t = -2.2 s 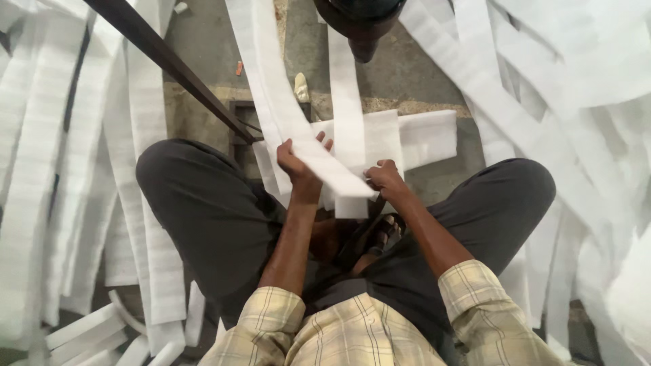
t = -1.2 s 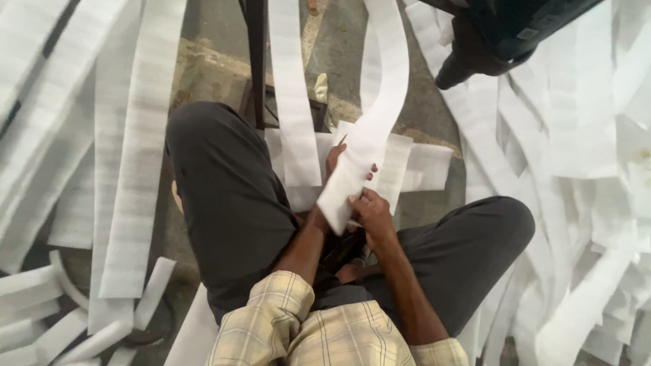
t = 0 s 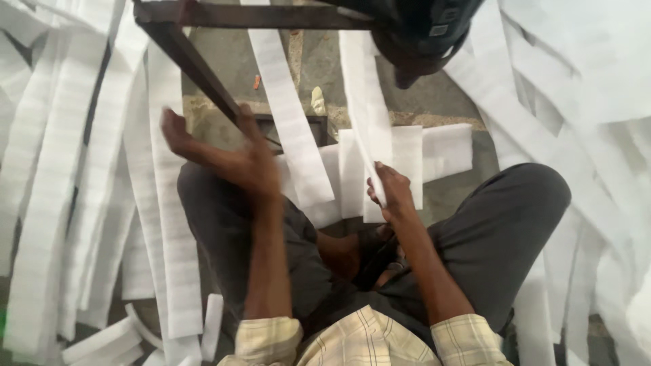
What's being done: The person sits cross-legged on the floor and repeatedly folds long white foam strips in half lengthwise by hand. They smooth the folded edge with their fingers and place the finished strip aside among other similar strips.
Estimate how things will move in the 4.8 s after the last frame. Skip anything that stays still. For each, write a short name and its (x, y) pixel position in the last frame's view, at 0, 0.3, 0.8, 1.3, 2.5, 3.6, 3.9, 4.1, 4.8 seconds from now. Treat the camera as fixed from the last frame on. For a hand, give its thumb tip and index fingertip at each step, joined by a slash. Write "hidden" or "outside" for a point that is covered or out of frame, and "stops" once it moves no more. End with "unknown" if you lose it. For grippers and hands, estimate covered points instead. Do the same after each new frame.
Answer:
long white foam strip: (359, 112) (343, 110) (332, 116) (334, 110) (330, 118) (340, 124) (356, 136) (357, 133) (337, 127)
long white foam strip: (379, 117) (379, 117) (379, 117) (379, 117) (379, 117) (379, 117) (379, 117) (379, 117) (402, 146)
left hand: (246, 109)/(174, 119) (224, 64)/(235, 99) (222, 59)/(231, 85) (223, 50)/(232, 87) (228, 135)/(229, 133) (204, 244)/(213, 242) (174, 207)/(188, 202) (319, 166)/(306, 144) (329, 176)/(353, 168)
right hand: (378, 165)/(370, 167) (363, 165)/(356, 169) (349, 173)/(347, 176) (350, 174)/(351, 174) (346, 194)/(348, 179) (355, 193)/(354, 174) (378, 193)/(378, 172) (387, 186)/(387, 166) (377, 179)/(423, 163)

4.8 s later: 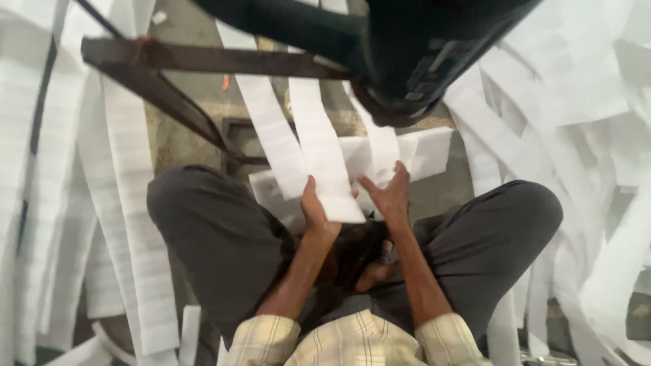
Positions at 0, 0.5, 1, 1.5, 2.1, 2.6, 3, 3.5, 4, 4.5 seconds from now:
long white foam strip: (315, 127) (312, 123) (342, 141) (356, 169) (357, 174) (355, 168) (358, 147) (361, 118) (358, 152) (353, 163)
long white foam strip: (381, 142) (432, 123) (383, 149) (382, 173) (384, 174) (382, 166) (387, 151) (392, 129) (380, 161) (380, 172)
left hand: (311, 177)/(334, 167) (313, 170)/(340, 160) (334, 182)/(348, 167) (361, 223)/(349, 178) (360, 223)/(350, 176) (360, 216)/(346, 167) (325, 181)/(353, 145) (317, 103)/(339, 66) (348, 200)/(356, 166) (348, 240)/(347, 197)
right hand: (358, 176)/(402, 158) (405, 136)/(420, 127) (390, 191)/(404, 151) (382, 212)/(391, 177) (382, 204)/(385, 181) (378, 202)/(379, 180) (384, 175)/(384, 151) (400, 88)/(405, 94) (383, 193)/(373, 179) (385, 230)/(375, 213)

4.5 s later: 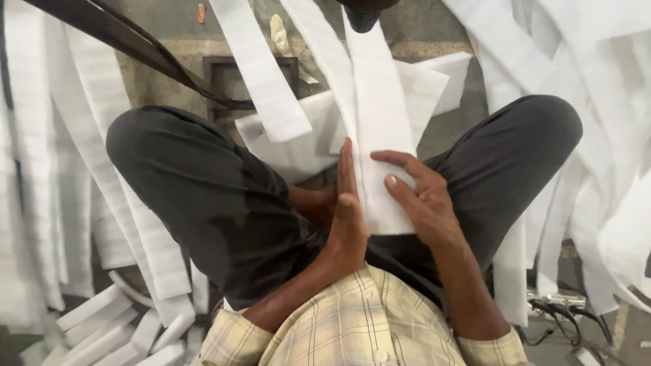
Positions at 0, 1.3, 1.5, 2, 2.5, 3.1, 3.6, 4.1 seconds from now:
long white foam strip: (348, 102) (355, 122) (359, 123) (357, 118) (354, 117) (371, 65) (358, 100) (372, 105)
long white foam strip: (381, 112) (398, 143) (397, 143) (393, 139) (389, 131) (423, 79) (392, 130) (417, 136)
left hand: (342, 195)/(344, 144) (383, 168)/(343, 114) (368, 159)/(350, 116) (366, 159)/(350, 117) (310, 157)/(343, 104) outside (343, 117)/(351, 82) (376, 126)/(359, 89)
right hand: (388, 180)/(376, 161) (399, 156)/(400, 108) (400, 156)/(399, 109) (396, 152)/(389, 108) (385, 134)/(380, 96) outside (384, 108)/(379, 71) (406, 110)/(394, 73)

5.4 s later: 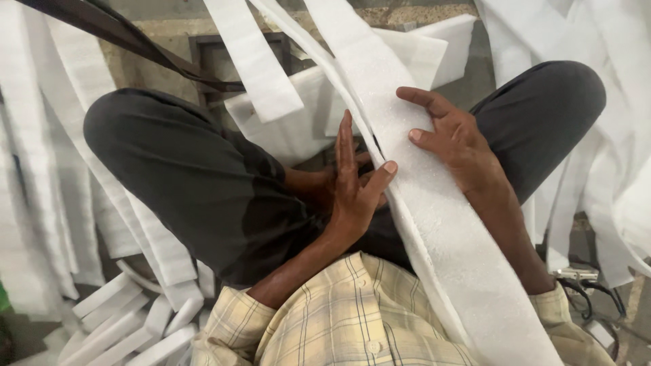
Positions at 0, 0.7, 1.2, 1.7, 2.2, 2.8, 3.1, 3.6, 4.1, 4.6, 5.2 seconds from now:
long white foam strip: (374, 155) (367, 145) (363, 124) (385, 101) (402, 165) (402, 186) (385, 168) (385, 156) (381, 159) (377, 151) (381, 119)
long white foam strip: (417, 173) (414, 176) (414, 161) (443, 114) (441, 153) (438, 169) (428, 178) (436, 175) (428, 176) (424, 176) (433, 133)
left hand: (391, 168)/(346, 114) (382, 162)/(347, 115) (318, 132)/(336, 76) outside (362, 88)/(358, 42) (403, 109)/(356, 82) (374, 130)/(342, 99) (402, 165)/(361, 115) (398, 166)/(353, 115) (391, 158)/(355, 114) (312, 87)/(322, 1)
right hand: (410, 137)/(400, 96) (401, 138)/(390, 93) (394, 106)/(391, 50) outside (409, 59)/(394, 22) (403, 98)/(393, 58) (436, 160)/(416, 127) (431, 141)/(415, 110) (416, 144)/(403, 106) (412, 144)/(401, 101) (409, 46)/(395, 19)

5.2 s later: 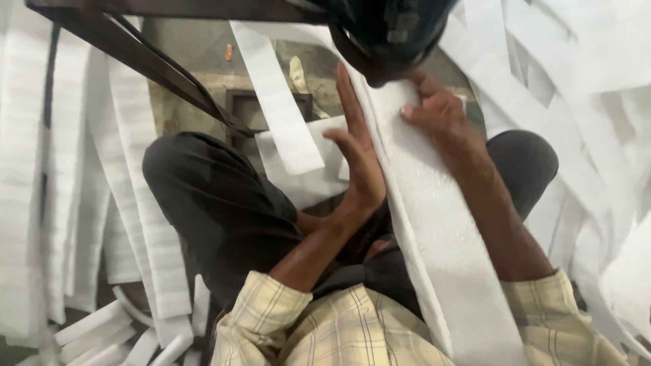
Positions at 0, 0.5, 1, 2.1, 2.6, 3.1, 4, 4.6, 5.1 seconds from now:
long white foam strip: (384, 173) (392, 189) (374, 157) (386, 204) (387, 199) (378, 192) (381, 166) (380, 140) (375, 145)
long white foam strip: (427, 188) (433, 187) (421, 221) (428, 228) (428, 227) (421, 229) (419, 176) (431, 214) (428, 211)
left hand: (330, 143)/(341, 78) (346, 120)/(346, 72) (397, 180)/(364, 145) (399, 212)/(370, 166) (398, 213)/(369, 166) (391, 204)/(363, 165) (359, 121)/(347, 81) (414, 190)/(381, 153) (395, 184)/(375, 152)
right hand: (408, 117)/(397, 95) (397, 90)/(407, 67) (402, 177)/(398, 141) (423, 191)/(414, 157) (419, 191)/(410, 155) (409, 188)/(401, 153) (400, 107)/(402, 77) (433, 160)/(415, 142) (427, 162)/(411, 141)

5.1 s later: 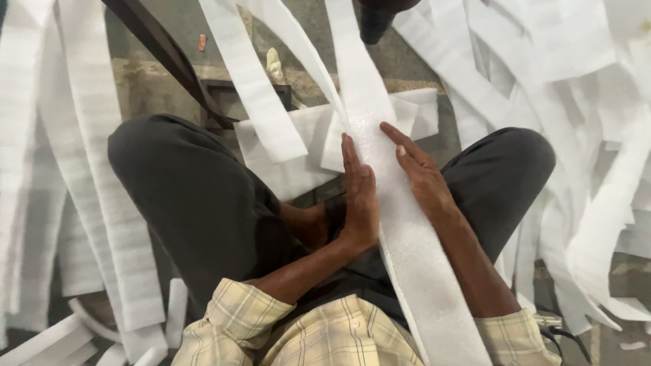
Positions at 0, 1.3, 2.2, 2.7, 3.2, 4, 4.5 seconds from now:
long white foam strip: (346, 127) (349, 152) (350, 151) (356, 147) (363, 122) (354, 146) (369, 162)
long white foam strip: (399, 193) (393, 191) (394, 201) (401, 189) (407, 153) (392, 207) (407, 204)
left hand: (366, 165)/(346, 135) (366, 166)/(333, 127) (354, 161)/(335, 126) (313, 138)/(332, 98) (307, 36)/outside (351, 185)/(348, 156) (370, 167)/(350, 133)
right hand: (397, 144)/(382, 124) (383, 151)/(376, 114) (389, 143)/(371, 128) (387, 118)/(370, 103) (382, 8)/(381, 13) (390, 177)/(379, 155) (421, 244)/(405, 204)

